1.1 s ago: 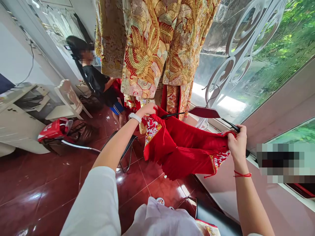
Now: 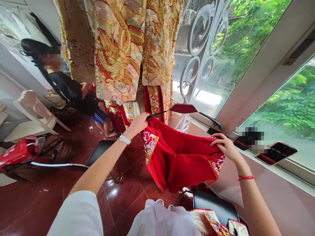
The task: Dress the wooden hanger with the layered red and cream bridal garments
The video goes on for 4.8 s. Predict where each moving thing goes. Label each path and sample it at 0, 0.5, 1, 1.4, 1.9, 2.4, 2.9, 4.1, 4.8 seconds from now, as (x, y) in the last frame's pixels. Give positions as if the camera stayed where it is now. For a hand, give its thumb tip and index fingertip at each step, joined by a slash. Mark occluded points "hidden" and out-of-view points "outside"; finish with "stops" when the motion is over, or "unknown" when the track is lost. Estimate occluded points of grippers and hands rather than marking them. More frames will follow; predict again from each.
red embroidered skirt: (180, 157) (182, 152) (181, 148) (183, 152) (188, 151) (186, 149) (180, 145) (178, 143) (177, 141)
left hand: (145, 121)/(151, 117) (147, 120)/(155, 114) (143, 121)/(154, 115) (159, 120)/(166, 118) (158, 117)/(166, 114) (161, 116)/(167, 114) (157, 116)/(164, 111) (168, 139)/(172, 139) (176, 167)/(176, 163)
right hand: (218, 144)/(212, 146) (221, 133)/(213, 131) stops

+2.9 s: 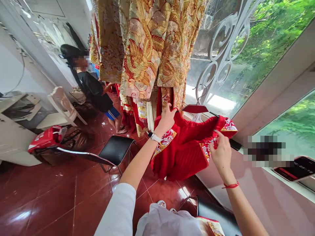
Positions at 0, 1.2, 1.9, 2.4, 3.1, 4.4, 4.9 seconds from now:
left hand: (170, 116)/(176, 111) (178, 139)/(182, 140) (183, 168)/(183, 164) (173, 166)/(176, 165) (184, 148)/(186, 146) (177, 112)/(172, 110) (169, 115)/(165, 114)
right hand: (210, 143)/(212, 132) (179, 160)/(180, 160) (179, 161)/(180, 158) unknown

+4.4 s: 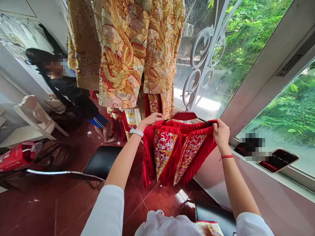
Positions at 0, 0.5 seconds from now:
left hand: (166, 119)/(160, 117) (158, 123)/(154, 122)

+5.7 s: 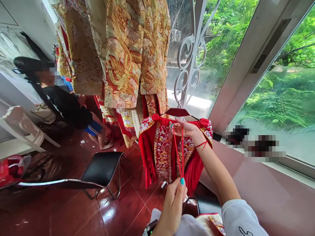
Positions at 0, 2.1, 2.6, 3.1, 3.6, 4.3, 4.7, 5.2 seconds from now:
left hand: (183, 182)/(182, 199) (175, 141)/(175, 142) (175, 139)/(174, 146) (179, 137)/(176, 147) (172, 131)/(170, 136) (175, 130)/(173, 135) (175, 129)/(176, 134) (177, 129)/(176, 134)

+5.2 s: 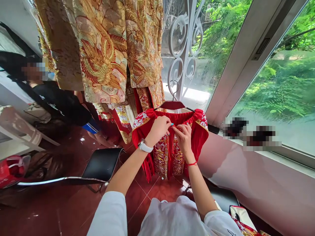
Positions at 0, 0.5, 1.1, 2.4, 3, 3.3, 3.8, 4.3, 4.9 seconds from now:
left hand: (172, 124)/(171, 128) (172, 128)/(176, 128) (171, 144)/(175, 145) (127, 142)/(124, 149) (184, 123)/(189, 117) (191, 116)/(196, 114) (190, 115)/(195, 113) (192, 114)/(194, 112) (194, 113)/(196, 111)
right hand: (176, 131)/(169, 128) (175, 131)/(170, 133) (178, 134)/(174, 132) (195, 111)/(193, 118) (199, 110)/(195, 118) (200, 114)/(196, 121) (200, 126)/(197, 114) (207, 124)/(197, 112) (206, 114)/(197, 110)

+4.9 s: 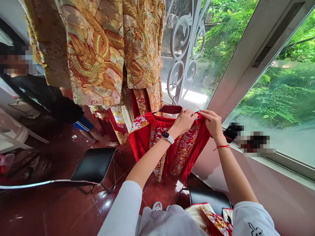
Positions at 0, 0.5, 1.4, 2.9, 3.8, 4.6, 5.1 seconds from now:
left hand: (192, 118)/(195, 116) (191, 140)/(203, 132) (159, 128)/(151, 134) (170, 127)/(175, 126) (172, 127)/(172, 124) (163, 126)/(159, 130) (168, 128)/(170, 122)
right hand: (205, 119)/(195, 115) (195, 129)/(189, 133) (182, 125)/(181, 129) (173, 127)/(169, 129) (183, 138)/(179, 135) (189, 128)/(188, 127) (185, 120)/(182, 121)

